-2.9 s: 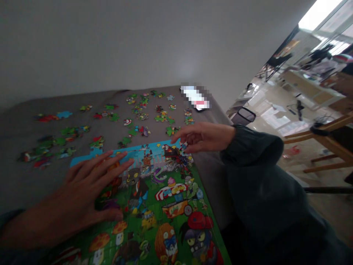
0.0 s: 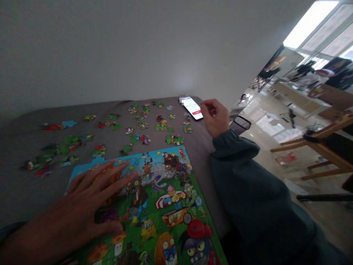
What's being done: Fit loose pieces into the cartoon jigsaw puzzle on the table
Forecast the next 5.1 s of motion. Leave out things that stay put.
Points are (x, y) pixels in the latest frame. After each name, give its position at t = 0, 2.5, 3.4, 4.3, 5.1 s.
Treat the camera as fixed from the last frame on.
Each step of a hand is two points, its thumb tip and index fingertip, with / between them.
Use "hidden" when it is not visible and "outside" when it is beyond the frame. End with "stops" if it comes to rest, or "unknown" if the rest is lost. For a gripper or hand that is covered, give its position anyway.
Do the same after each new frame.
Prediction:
small green jigsaw piece: (203, 104) (178, 182) (179, 189) stops
right hand: (201, 106)/(199, 107) (181, 185)/(170, 186) (180, 198)/(173, 195) (182, 202)/(175, 189) (187, 189)/(182, 177)

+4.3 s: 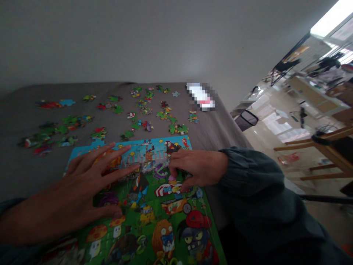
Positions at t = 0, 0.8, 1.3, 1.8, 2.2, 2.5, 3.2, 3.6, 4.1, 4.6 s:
left hand: (120, 204)/(136, 170) (120, 203)/(136, 169) (121, 203)/(135, 169) (119, 203)/(133, 167) (119, 205)/(133, 166) (119, 205)/(133, 165) (120, 209)/(135, 165) (121, 214)/(136, 166) (89, 147)/(95, 133) (54, 104)/(58, 97)
right hand: (182, 192)/(176, 179) (188, 179)/(184, 168) (184, 127)/(180, 125) (192, 119)/(186, 115) (181, 133)/(179, 127) (182, 131)/(183, 127) (182, 124)/(181, 120) stops

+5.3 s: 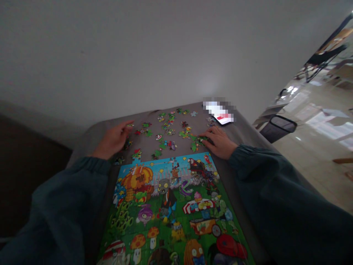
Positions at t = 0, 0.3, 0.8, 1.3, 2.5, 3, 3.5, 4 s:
red jigsaw piece: (128, 127) (127, 133) (167, 176) (192, 167) hidden hidden hidden (228, 226)
dark red and green jigsaw piece: (139, 132) (135, 132) (170, 179) (195, 169) hidden hidden hidden hidden
red, green and yellow jigsaw piece: (137, 153) (137, 153) (137, 153) (137, 153) (165, 167) (186, 194) (221, 218) hidden
red and purple jigsaw piece: (104, 168) (104, 168) (104, 168) (105, 167) (147, 166) (162, 196) hidden hidden
left hand: (131, 129)/(132, 124) (135, 133)/(132, 133) (168, 179)/(163, 189) (107, 166)/(104, 164) (162, 170)/(157, 172) (184, 194)/(179, 199) (182, 205)/(182, 201) (178, 209)/(181, 201)
right hand: (203, 140)/(198, 136) (203, 141)/(198, 137) (188, 182)/(180, 168) (191, 163)/(195, 165) (199, 167)/(193, 174) (190, 204)/(191, 202) (226, 218)/(213, 208) (230, 232)/(222, 219)

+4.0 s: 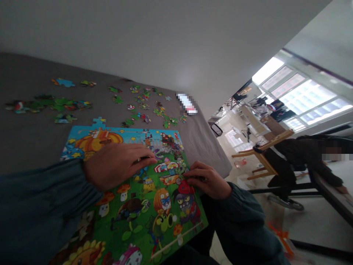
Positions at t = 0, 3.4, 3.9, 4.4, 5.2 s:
red jigsaw piece: (186, 179) (186, 188) stops
dark red and green jigsaw piece: hidden (189, 210) (195, 213) stops
red, green and yellow jigsaw piece: hidden hidden hidden (202, 188) (195, 183)
left hand: (157, 160)/(153, 163) (150, 184)/(154, 177) (151, 180)/(159, 171) unknown
right hand: (187, 182)/(182, 176) (193, 221)/(188, 207) (205, 226)/(194, 213) (206, 191)/(204, 170) (198, 190)/(192, 177)

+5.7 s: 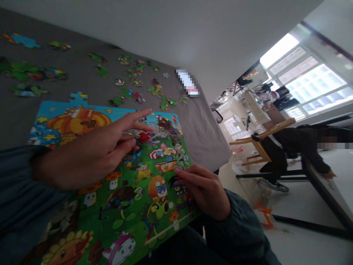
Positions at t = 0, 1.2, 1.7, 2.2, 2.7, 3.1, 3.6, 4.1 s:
red and purple jigsaw piece: (145, 136) (146, 138) (146, 142) (145, 143) (146, 146) (157, 161) (188, 161) (189, 177)
left hand: (138, 138)/(151, 113) (140, 142)/(151, 118) (142, 143)/(154, 125) (143, 144)/(152, 126) (146, 145)/(155, 129) (157, 161)/(163, 142) (151, 145)/(159, 143) (150, 145)/(158, 142)
right hand: (183, 181)/(173, 174) (186, 193)/(174, 177) (181, 208)/(175, 177) (187, 197)/(177, 177) (191, 190)/(181, 175) (160, 174)/(153, 155) (193, 160)/(183, 154) (193, 176)/(190, 169)

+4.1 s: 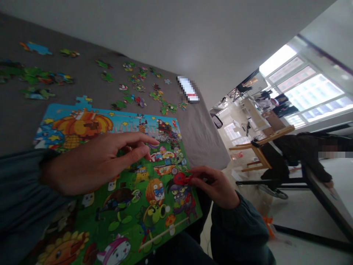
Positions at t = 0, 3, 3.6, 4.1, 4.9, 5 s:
left hand: (149, 147)/(157, 145) (116, 154)/(128, 155) (122, 127)/(106, 145) (124, 127)/(102, 144) (119, 121)/(110, 127) (118, 122)/(110, 128)
right hand: (190, 180)/(188, 173) (186, 97)/(186, 88) (171, 101)/(169, 103) (165, 107)/(162, 104) (143, 104)/(137, 94) (138, 107)/(132, 96)

